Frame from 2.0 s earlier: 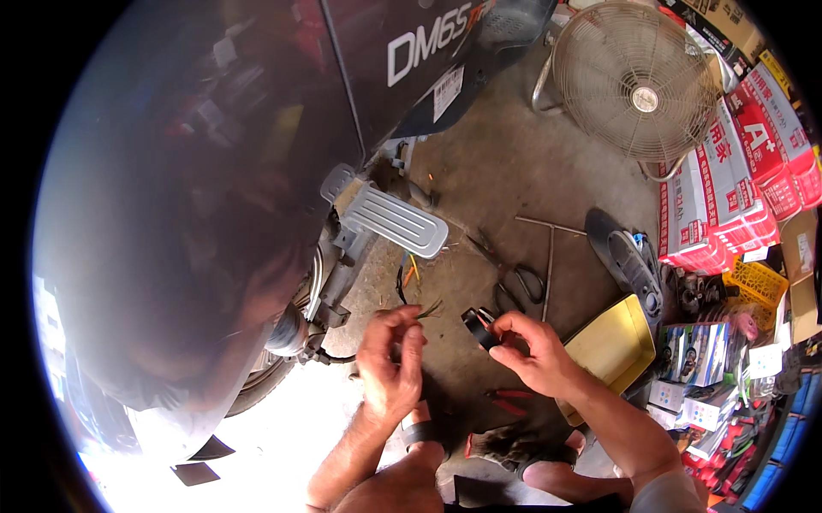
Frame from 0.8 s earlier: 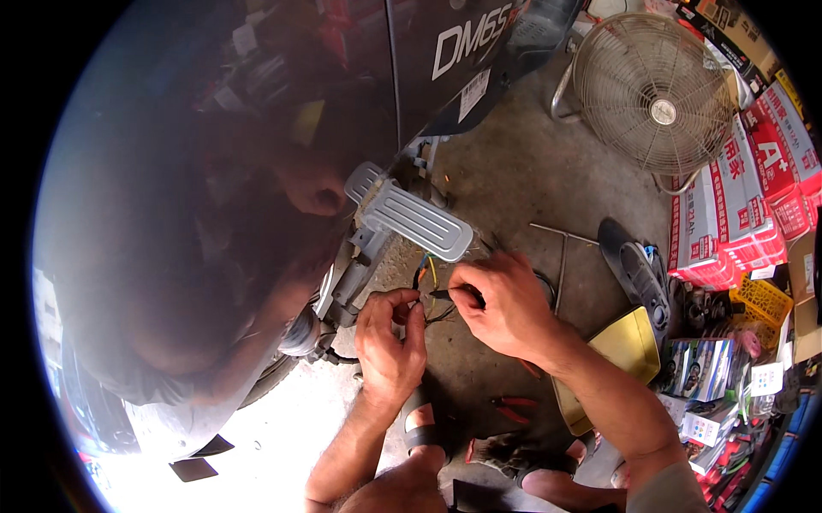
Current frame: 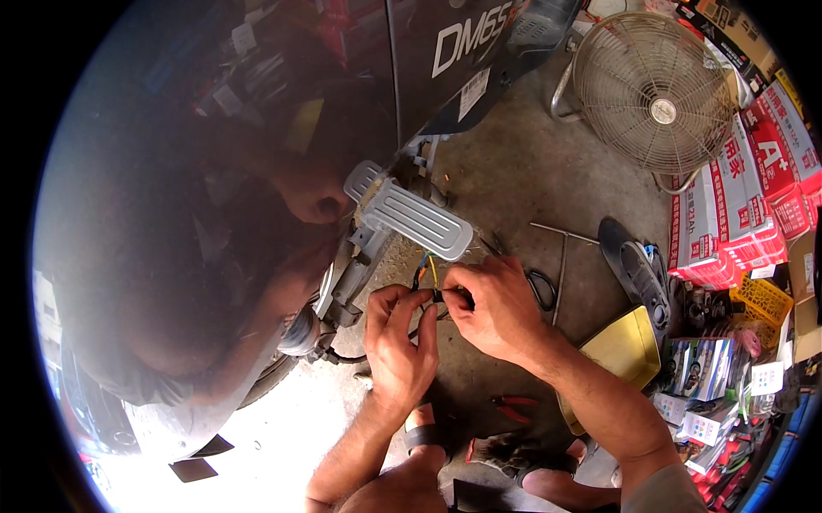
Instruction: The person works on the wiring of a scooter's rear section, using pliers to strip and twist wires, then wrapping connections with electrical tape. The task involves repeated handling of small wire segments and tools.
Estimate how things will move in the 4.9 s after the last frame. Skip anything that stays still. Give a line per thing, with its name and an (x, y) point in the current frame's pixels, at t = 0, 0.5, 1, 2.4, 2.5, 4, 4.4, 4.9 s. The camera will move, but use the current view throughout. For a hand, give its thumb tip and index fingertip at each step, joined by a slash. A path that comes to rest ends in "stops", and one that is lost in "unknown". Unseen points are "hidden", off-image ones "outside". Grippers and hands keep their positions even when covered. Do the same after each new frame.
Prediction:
black electrical tape roll: (462, 300) (464, 299) (475, 297) (554, 297) (553, 299) (542, 327) (520, 328) hidden
strip of black tape: (438, 296) (443, 294) (449, 295) (482, 296) (482, 296) (472, 310) (470, 309) (446, 294)
left hand: (427, 312)/(424, 297) (434, 295)/(427, 294) (432, 297)/(428, 295) (431, 301)/(424, 292) (438, 311)/(433, 301) (524, 316)/(525, 315) (511, 325)/(512, 326) (475, 320)/(490, 312)
right hand: (456, 294)/(460, 296) (455, 296)/(460, 291) (470, 305)/(468, 291) (544, 300)/(545, 297) (544, 301)/(545, 298) (545, 304)/(540, 305) (520, 325)/(527, 313) (450, 298)/(456, 290)

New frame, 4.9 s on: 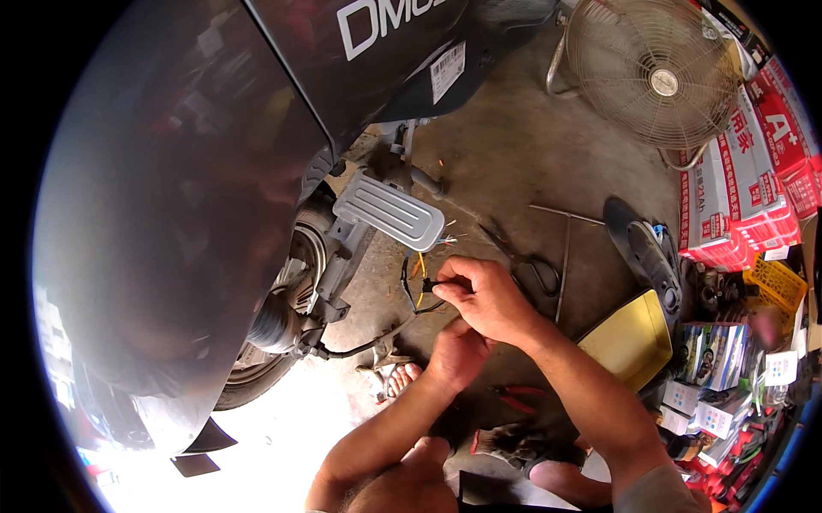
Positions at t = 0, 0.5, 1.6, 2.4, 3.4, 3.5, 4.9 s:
black cable with coloured wires: (417, 287) (405, 273) hidden hidden (402, 273) (400, 273) (405, 266)
left hand: (470, 309)/(487, 300) (406, 299)/(402, 282) (454, 269)/(451, 262) (441, 256)/(435, 254) (398, 290)/(395, 281) (395, 289)/(391, 280) (403, 284)/(387, 251)
right hand: (437, 288)/(444, 280) (435, 279)/(433, 274) (460, 237)/(454, 227) (438, 238)/(435, 225) (414, 270)/(410, 266) (413, 270)/(408, 266) (428, 251)/(430, 244)

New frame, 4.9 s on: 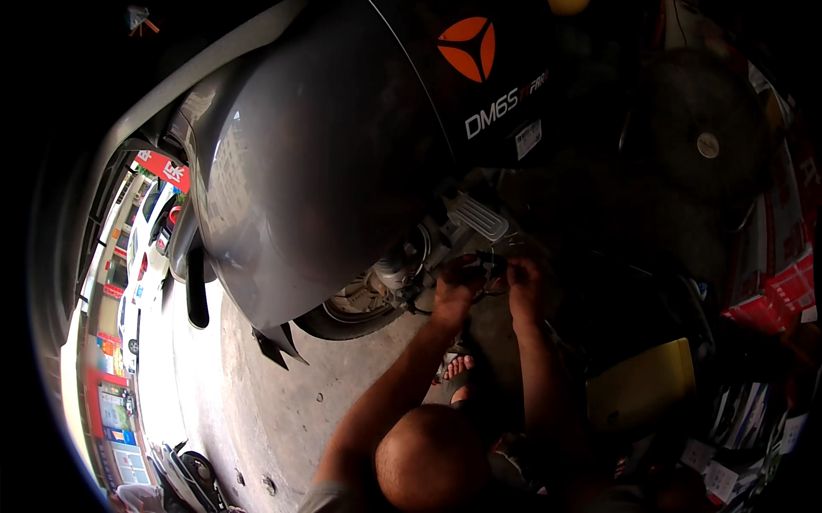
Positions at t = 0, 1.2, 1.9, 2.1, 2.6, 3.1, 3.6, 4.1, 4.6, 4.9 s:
left hand: (481, 280)/(476, 257) (491, 276)/(497, 276) (486, 274)/(483, 274) (485, 277)/(484, 274) (473, 280)/(470, 273) (476, 282)/(467, 266) (475, 278)/(464, 258) (474, 282)/(468, 257) stops
right hand: (504, 265)/(507, 261) (501, 265)/(503, 269) (511, 280)/(507, 276) (498, 278)/(494, 276) (483, 272)/(487, 272) (484, 272)/(480, 271) (490, 275)/(485, 271) (491, 265)/(491, 269) (482, 261)/(486, 265) (490, 263)/(491, 264)

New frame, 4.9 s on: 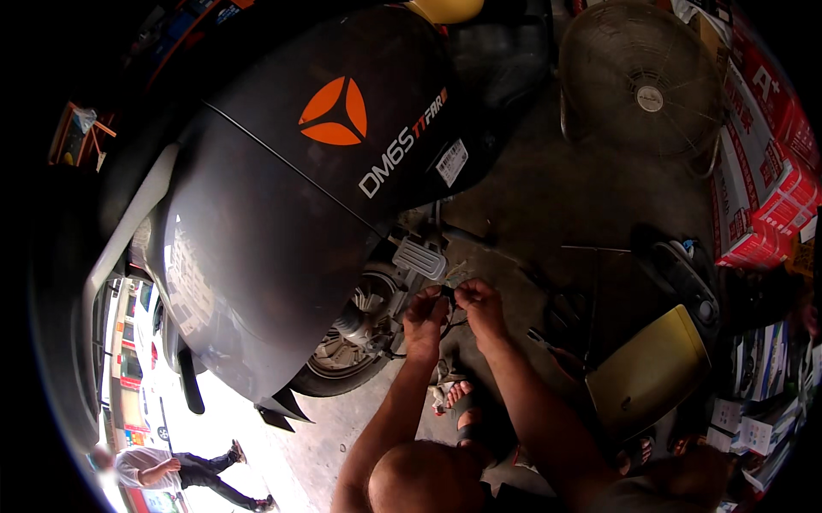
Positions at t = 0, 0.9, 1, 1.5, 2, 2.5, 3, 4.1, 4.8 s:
left hand: (444, 301)/(438, 291) (440, 298)/(439, 293) (438, 297)/(437, 292) (434, 300)/(434, 291) (440, 302)/(435, 296) (437, 303)/(434, 292) (433, 295)/(434, 294) (414, 289)/(419, 286) (412, 288)/(420, 281)

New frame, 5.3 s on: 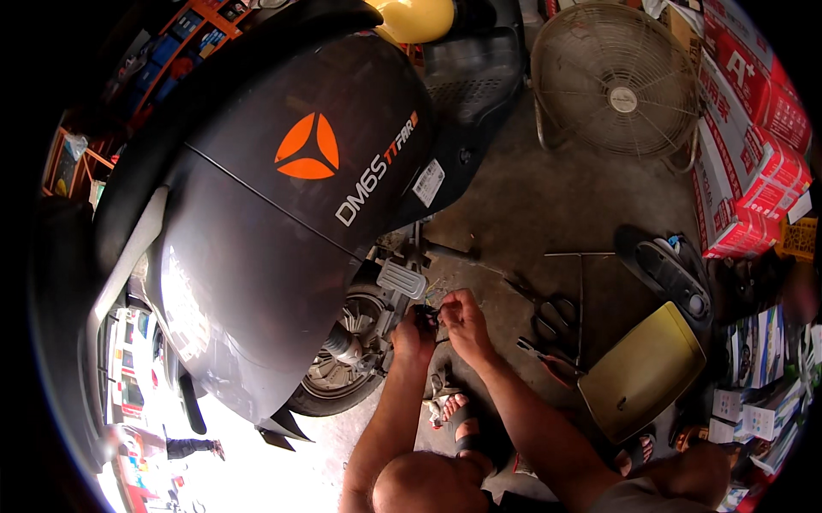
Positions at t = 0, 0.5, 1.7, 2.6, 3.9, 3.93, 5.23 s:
strip of black tape: hidden hidden (429, 308) (442, 313) (447, 311) (447, 311) hidden
left hand: (409, 309)/(415, 304) (413, 307)/(427, 301) (419, 316)/(413, 312) (427, 317)/(424, 311) (431, 315)/(436, 317) (431, 317)/(436, 317) (431, 314)/(423, 317)
right hand: (439, 308)/(443, 304) (428, 311)/(436, 307) (443, 309)/(444, 307) (451, 304)/(451, 298) (463, 296)/(460, 298) (463, 297)/(460, 298) (455, 313)/(451, 309)

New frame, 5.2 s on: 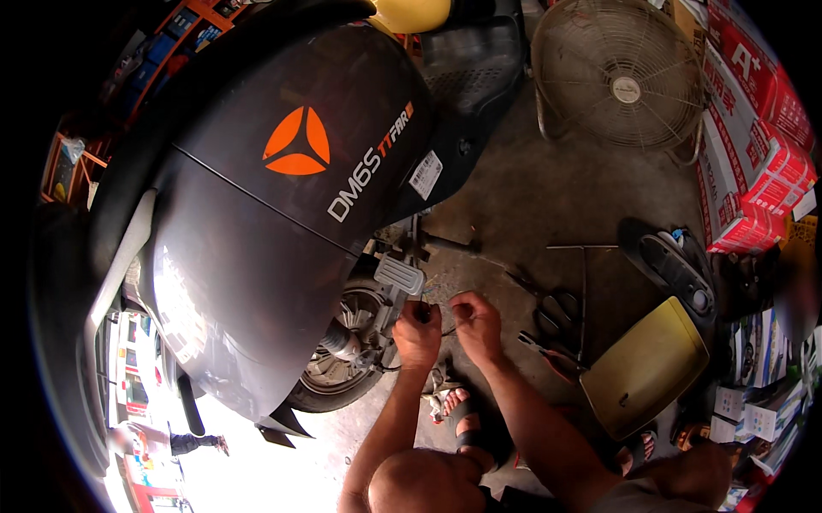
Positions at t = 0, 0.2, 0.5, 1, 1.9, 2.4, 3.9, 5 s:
strip of black tape: hidden hidden hidden hidden hidden (439, 312) (447, 301) (429, 298)
left hand: (435, 306)/(426, 310) (439, 314)/(429, 312) (435, 313)/(423, 308) (438, 323)/(420, 314) (425, 322)/(414, 313) (427, 319)/(422, 309) (435, 311)/(437, 314) (430, 304)/(428, 312)
right hand: (459, 306)/(455, 302) (445, 311)/(444, 306) (433, 312)/(440, 312) (430, 309)/(429, 308) (432, 315)/(429, 313) (447, 298)/(439, 300) (454, 292)/(456, 291) (455, 298)/(454, 290)

